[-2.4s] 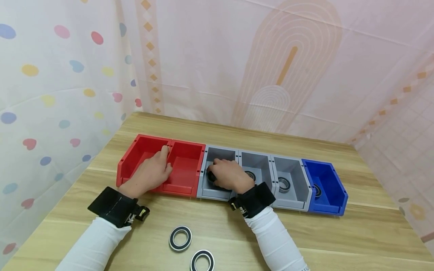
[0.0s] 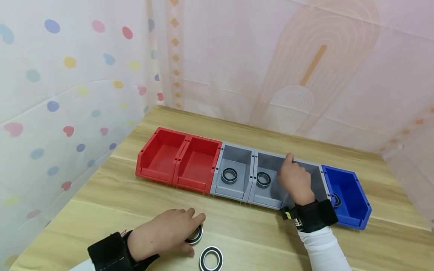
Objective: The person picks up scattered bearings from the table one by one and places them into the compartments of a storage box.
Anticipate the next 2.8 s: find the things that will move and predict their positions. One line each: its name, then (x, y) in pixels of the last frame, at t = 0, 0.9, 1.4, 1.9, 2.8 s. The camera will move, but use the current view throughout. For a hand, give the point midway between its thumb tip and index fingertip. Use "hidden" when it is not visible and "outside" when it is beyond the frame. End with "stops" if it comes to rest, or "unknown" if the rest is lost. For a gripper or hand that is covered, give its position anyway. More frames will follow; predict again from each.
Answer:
black and silver ball bearing: (193, 233) (194, 233) (195, 208) (200, 178) (203, 156)
left hand: (188, 236) (190, 233) (193, 208) (195, 180) (195, 158)

